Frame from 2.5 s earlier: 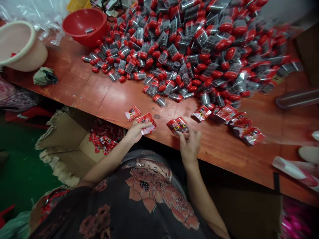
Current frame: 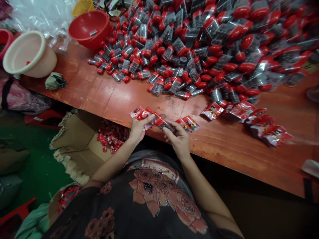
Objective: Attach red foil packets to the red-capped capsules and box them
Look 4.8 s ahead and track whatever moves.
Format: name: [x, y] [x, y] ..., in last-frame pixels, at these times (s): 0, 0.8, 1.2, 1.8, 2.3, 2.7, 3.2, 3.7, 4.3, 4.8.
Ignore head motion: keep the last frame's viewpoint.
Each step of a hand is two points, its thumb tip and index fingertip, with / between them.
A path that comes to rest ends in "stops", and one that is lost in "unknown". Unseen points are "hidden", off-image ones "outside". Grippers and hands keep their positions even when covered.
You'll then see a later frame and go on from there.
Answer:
stack of red foil packets: [145, 119] [149, 118] [148, 119] [150, 122] [151, 124] [153, 124] [155, 126] [152, 122] [135, 114] [140, 116]
red-capped capsule: [162, 124] [164, 123] [163, 123] [159, 124] [161, 127] [162, 127] [182, 123] stops
red-capped capsule: hidden hidden hidden hidden hidden hidden hidden hidden [158, 85] [158, 116]
red-capped capsule: hidden hidden hidden hidden hidden hidden hidden hidden [151, 89] [155, 99]
left hand: [155, 115]/[149, 115] [162, 123]/[156, 117] [159, 122]/[154, 116] [162, 125]/[156, 120] [160, 125]/[154, 114] [165, 130]/[157, 114] [161, 126]/[160, 117] [159, 120]/[156, 118] [138, 108]/[136, 108] [141, 108]/[139, 108]
right hand: [164, 129]/[165, 120] [165, 129]/[167, 119] [162, 129]/[164, 121] [162, 130]/[163, 123] [165, 134]/[166, 120] [164, 133]/[165, 121] [184, 129]/[186, 123] [163, 125]/[163, 114] [154, 90]/[155, 86] [156, 119]/[159, 106]

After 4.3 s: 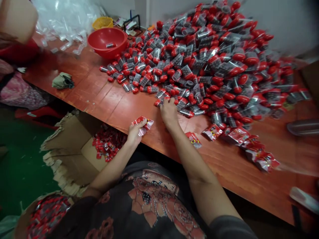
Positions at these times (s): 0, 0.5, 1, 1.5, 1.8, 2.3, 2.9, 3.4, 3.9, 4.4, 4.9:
stack of red foil packets: [143, 125] [147, 127] [150, 127] [150, 127] [154, 127] [155, 128] [156, 127] [156, 130] [156, 129] [157, 132] [155, 131]
red-capped capsule: [166, 101] [166, 130] [168, 134] [167, 135] [169, 134] [168, 135] [166, 135] [168, 135] [166, 127] [169, 127] [170, 128]
red-capped capsule: [159, 103] [162, 113] stops
left hand: [147, 120]/[144, 119] [150, 120]/[148, 120] [157, 122]/[152, 122] [158, 125]/[154, 123] [162, 127]/[156, 124] [166, 131]/[160, 119] [168, 135]/[162, 129] [167, 133]/[160, 126] [168, 132]/[162, 126] [168, 134]/[162, 129] [166, 134]/[160, 127]
right hand: [162, 105]/[163, 101] [165, 133]/[168, 121] [166, 137]/[169, 125] [165, 139]/[167, 128] [167, 139]/[168, 131] [167, 141]/[169, 132] [166, 141]/[170, 134] [168, 141]/[169, 134] [170, 139]/[171, 131] [171, 139]/[173, 131] [173, 139]/[174, 133]

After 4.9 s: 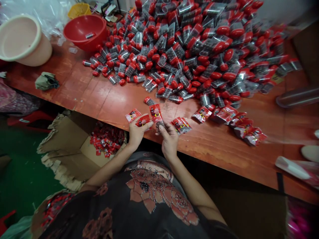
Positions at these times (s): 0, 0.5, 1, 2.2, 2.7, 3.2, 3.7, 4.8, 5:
red-capped capsule: [157, 116] [156, 116] [153, 119] [154, 123] [158, 118] [158, 118] [156, 119] [156, 123] [158, 124]
left hand: [152, 122]/[148, 116] [152, 122]/[148, 114] [150, 118]/[146, 113] [156, 126]/[153, 123] [153, 125]/[148, 119] [152, 124]/[147, 116] [152, 125]/[147, 118] [156, 126]/[152, 120] [159, 129]/[155, 124]

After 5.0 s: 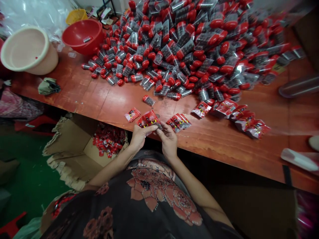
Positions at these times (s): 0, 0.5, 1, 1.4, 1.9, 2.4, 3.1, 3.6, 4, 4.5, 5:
stack of red foil packets: [145, 121] [148, 125] [144, 125] [139, 122] [131, 118] [134, 119] [134, 117] [135, 116] [138, 117] [139, 118] [140, 119]
red-capped capsule: [154, 120] [157, 124] [165, 124] stops
red-capped capsule: [149, 101] [149, 101] [149, 101] [149, 101] [147, 103] [147, 117] [149, 121] [148, 121] [150, 116] [149, 118] [151, 118]
left hand: [157, 126]/[154, 121] [157, 125]/[155, 121] [150, 123]/[148, 118] [145, 119]/[142, 118] [134, 112]/[133, 112] [136, 111]/[134, 111] [141, 113]/[138, 110] [147, 119]/[143, 111] [148, 120]/[144, 116] [150, 121]/[146, 117] [151, 120]/[147, 115]
right hand: [158, 129]/[160, 121] [159, 130]/[160, 123] [170, 128]/[173, 121] [149, 122]/[146, 113] [149, 106]/[148, 102] [149, 122]/[148, 113] [152, 125]/[150, 117] [154, 127]/[152, 118] [155, 127]/[156, 117] [155, 128]/[155, 120] [155, 128]/[158, 119]

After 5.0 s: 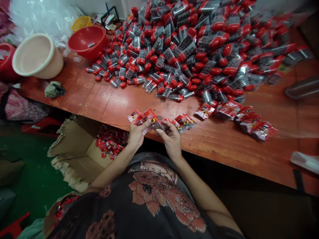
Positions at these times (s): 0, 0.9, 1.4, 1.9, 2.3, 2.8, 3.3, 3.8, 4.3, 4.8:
stack of red foil packets: [143, 121] [148, 123] [136, 116] [135, 120] [138, 120] [139, 120] [138, 119] [139, 120] stops
red-capped capsule: [154, 120] [164, 123] [169, 125] stops
red-capped capsule: hidden hidden [169, 85] [158, 109] [154, 125] [154, 125] [155, 126] [153, 124] [154, 125] [151, 124]
left hand: [153, 121]/[149, 117] [154, 121]/[151, 119] [139, 111]/[138, 111] [139, 113]/[137, 114] [144, 114]/[141, 115] [147, 116]/[143, 115] [148, 117]/[144, 116] [153, 124]/[147, 120] [149, 121]/[146, 118] [153, 126]/[150, 123]
right hand: [158, 129]/[161, 121] [159, 125]/[157, 119] [163, 92]/[168, 84] [156, 112]/[155, 107] [153, 129]/[154, 120] stops

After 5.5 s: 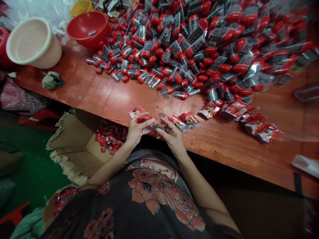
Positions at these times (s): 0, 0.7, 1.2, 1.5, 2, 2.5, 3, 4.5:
stack of red foil packets: [144, 122] [145, 122] [148, 124] [154, 130] [159, 127] [156, 123] [142, 117] [137, 111]
red-capped capsule: [155, 124] [154, 122] [154, 121] [164, 122] [170, 123] [167, 124] [164, 125] [164, 125]
red-capped capsule: [180, 95] [180, 95] [180, 95] [180, 95] [180, 95] [180, 95] [178, 94] [148, 115]
left hand: [152, 120]/[148, 114] [157, 124]/[150, 117] [159, 126]/[154, 120] [160, 127]/[159, 121] [164, 125]/[162, 118] [161, 121]/[157, 116] [148, 113]/[145, 111] [136, 106]/[133, 106]
right hand: [158, 129]/[160, 117] [159, 130]/[162, 119] [158, 129]/[159, 119] [170, 127]/[171, 122] [189, 124]/[191, 123] [166, 125]/[167, 116] [173, 96]/[179, 93] [147, 117]/[148, 108]

